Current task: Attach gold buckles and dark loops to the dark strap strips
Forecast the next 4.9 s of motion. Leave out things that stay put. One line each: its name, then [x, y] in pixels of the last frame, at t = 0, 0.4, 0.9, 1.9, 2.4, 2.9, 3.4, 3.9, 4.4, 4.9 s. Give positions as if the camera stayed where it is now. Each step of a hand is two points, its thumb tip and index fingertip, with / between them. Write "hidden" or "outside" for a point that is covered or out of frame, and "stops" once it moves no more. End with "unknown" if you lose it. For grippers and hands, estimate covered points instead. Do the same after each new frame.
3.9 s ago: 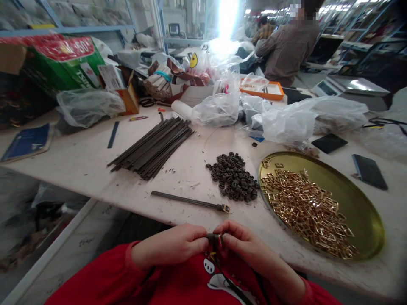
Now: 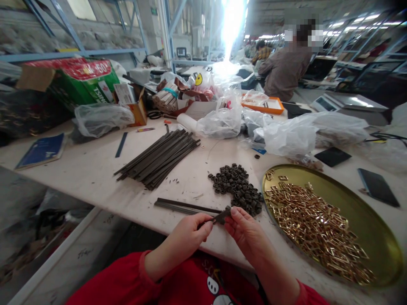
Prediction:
dark strap strip: [205, 224] [205, 223] [206, 226] [209, 212] [211, 219] [211, 225] [214, 222] [206, 213] [204, 217] [181, 224]
gold buckle: hidden hidden hidden hidden hidden [273, 188] [272, 185] [224, 215] [222, 216] [220, 220]
small dark loop: [228, 210] [223, 212] [221, 221] [215, 209] [217, 217] hidden hidden hidden hidden hidden
left hand: [211, 225]/[218, 229] [213, 220]/[214, 232] [216, 226]/[217, 237] [213, 210]/[211, 220] [214, 220]/[215, 232] [213, 224]/[210, 237] [217, 223]/[213, 234] [223, 212]/[219, 219] [217, 217]/[214, 225] [211, 225]/[216, 223]
right hand: [233, 209]/[233, 211] [228, 211]/[228, 214] [225, 222]/[224, 220] [253, 193]/[252, 192] [249, 191]/[249, 194] [279, 191]/[276, 189] [271, 187]/[275, 190] [225, 215]/[224, 212] [221, 219]/[219, 211] [222, 220]/[220, 210]

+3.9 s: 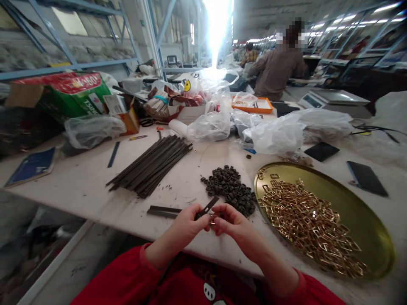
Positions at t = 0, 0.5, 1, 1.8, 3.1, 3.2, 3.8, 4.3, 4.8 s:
dark strap strip: [196, 218] [193, 223] [171, 232] [195, 223] [196, 237] [196, 237] [194, 243] [195, 246] [198, 241]
gold buckle: [212, 219] [211, 220] [209, 224] [211, 218] [209, 232] [207, 233] [204, 241] [206, 245] [209, 237]
left hand: [212, 216]/[209, 223] [207, 221]/[204, 230] [201, 230]/[207, 228] [208, 220]/[204, 230] [209, 236]/[209, 242] [210, 235]/[209, 241] [208, 241]/[202, 249] [206, 244]/[204, 252] [210, 241]/[213, 242]
right hand: [213, 219]/[213, 216] [209, 223]/[209, 215] [210, 224]/[209, 214] [211, 219]/[210, 214] [210, 230]/[208, 228] [208, 232]/[205, 230] [214, 243]/[209, 241] [209, 246]/[207, 249] [213, 237]/[214, 238]

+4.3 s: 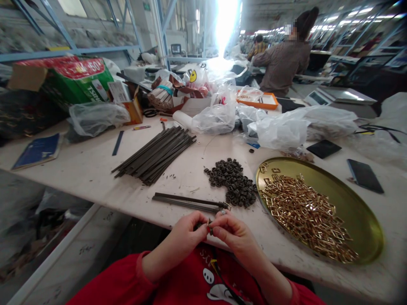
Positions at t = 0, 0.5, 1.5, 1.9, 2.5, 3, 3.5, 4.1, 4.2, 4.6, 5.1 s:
dark strap strip: [200, 227] [202, 224] [202, 233] [203, 224] [194, 209] [195, 212] [197, 203] [198, 207] [198, 207] [201, 210] [203, 227]
gold buckle: [210, 226] [212, 220] [215, 228] [213, 223] hidden hidden hidden hidden hidden hidden [210, 218]
small dark loop: hidden hidden hidden hidden hidden [213, 189] [209, 196] [210, 200] [210, 201] [210, 208] [207, 223]
left hand: [210, 225]/[208, 233] [213, 224]/[215, 225] [216, 233]/[221, 214] [215, 223]/[219, 226] [206, 204]/[208, 208] [206, 207]/[207, 212] [206, 199]/[210, 205] [207, 203]/[209, 212] [208, 203]/[209, 213] [204, 211]/[215, 204] [207, 217]/[205, 199]
right hand: [213, 226]/[212, 230] [216, 221]/[217, 221] [219, 224]/[216, 216] [213, 213]/[213, 209] [217, 189]/[215, 191] [216, 193]/[213, 188] [212, 192]/[207, 192] [213, 199]/[210, 196] [212, 200]/[210, 198] [215, 203]/[210, 207] [209, 218]/[202, 214]

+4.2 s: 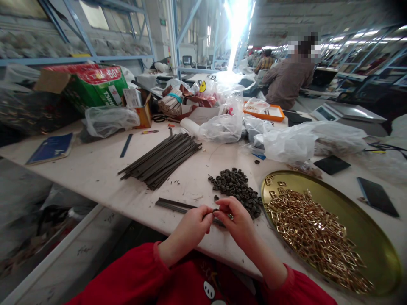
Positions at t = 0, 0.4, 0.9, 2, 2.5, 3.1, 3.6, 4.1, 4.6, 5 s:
dark strap strip: [202, 217] [205, 219] [206, 239] [207, 246] [206, 254] [208, 257] [204, 249] [198, 256] [188, 225] [189, 211]
gold buckle: hidden hidden [214, 229] [227, 241] [227, 248] [228, 255] [226, 252] [220, 266] [231, 232] [220, 218]
small dark loop: hidden hidden hidden [214, 244] [216, 255] [215, 252] [215, 250] [211, 258] [221, 231] hidden
small dark loop: [216, 211] [215, 219] [211, 234] [219, 242] [220, 249] [221, 259] [220, 253] [215, 258] [224, 232] hidden
left hand: [213, 214]/[214, 224] [208, 222]/[219, 214] [211, 228]/[210, 209] [218, 249]/[215, 245] [218, 261]/[219, 260] [218, 257]/[217, 274] [216, 253]/[212, 264] [213, 264]/[210, 272] [204, 227]/[205, 228] [192, 193]/[192, 194]
right hand: [217, 211]/[215, 208] [221, 215]/[215, 218] [214, 229]/[207, 225] [222, 234]/[223, 241] [221, 255]/[222, 260] [226, 258]/[215, 246] [226, 260]/[218, 245] [227, 254]/[219, 253] [223, 236]/[223, 232] [219, 221]/[218, 208]

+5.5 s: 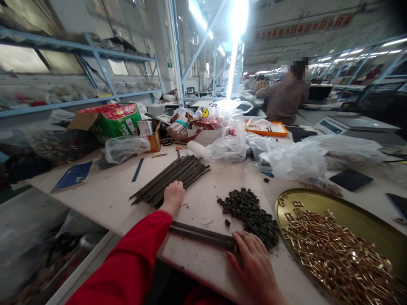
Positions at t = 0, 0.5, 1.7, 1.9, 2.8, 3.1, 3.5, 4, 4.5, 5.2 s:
dark strap strip: hidden [210, 253] [214, 249] [219, 251] [223, 241] [222, 237] [208, 249] [208, 255] [213, 254] [217, 262]
gold buckle: hidden hidden hidden hidden [286, 213] [252, 232] [233, 248] [231, 260] [229, 257] [234, 255]
small dark loop: hidden [258, 238] [232, 237] [230, 249] hidden hidden hidden hidden hidden hidden
left hand: [184, 189]/[182, 189] [208, 260]/[212, 258] [221, 248]/[223, 263] [226, 254]/[229, 262] [229, 238]/[226, 256] [236, 237]/[233, 247] [230, 244]/[226, 253] [225, 254]/[223, 264] [228, 255]/[227, 265] [236, 258]/[233, 271]
right hand: [230, 252]/[232, 235] [243, 231]/[241, 232] [233, 238]/[231, 235] [230, 249]/[229, 246] [289, 212]/[291, 214] [256, 227]/[254, 229] [237, 242]/[232, 241] [232, 258]/[230, 251] [230, 257]/[230, 253] [235, 255]/[236, 261]

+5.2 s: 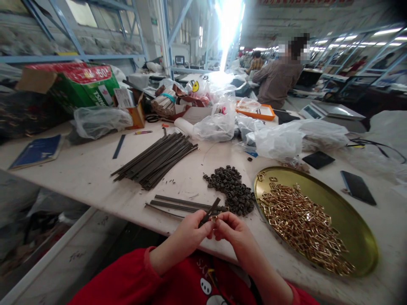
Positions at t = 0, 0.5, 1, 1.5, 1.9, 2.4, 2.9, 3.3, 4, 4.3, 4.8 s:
dark strap strip: [198, 226] [198, 229] [192, 224] [196, 229] [196, 234] [195, 239] [197, 231] [199, 233] [197, 233] stops
gold buckle: [214, 219] [214, 224] [215, 218] [214, 222] [206, 230] [206, 233] [207, 229] [209, 230] [205, 232] stops
left hand: [215, 222]/[212, 232] [212, 225]/[209, 235] [200, 225]/[202, 234] [199, 229]/[202, 239] [204, 236]/[207, 241] [205, 246]/[209, 241] [211, 230]/[206, 231] [214, 233]/[209, 236] [211, 233]/[202, 237] [209, 232]/[201, 237] [205, 235]/[202, 239]
right hand: [215, 219]/[216, 225] [212, 226]/[213, 222] [218, 216]/[218, 211] [215, 222]/[215, 215] [208, 228]/[208, 222] [208, 228]/[207, 229] [208, 227]/[208, 229] [212, 228]/[212, 229] [211, 235]/[211, 236] [211, 235]/[203, 233] [206, 242]/[204, 239]

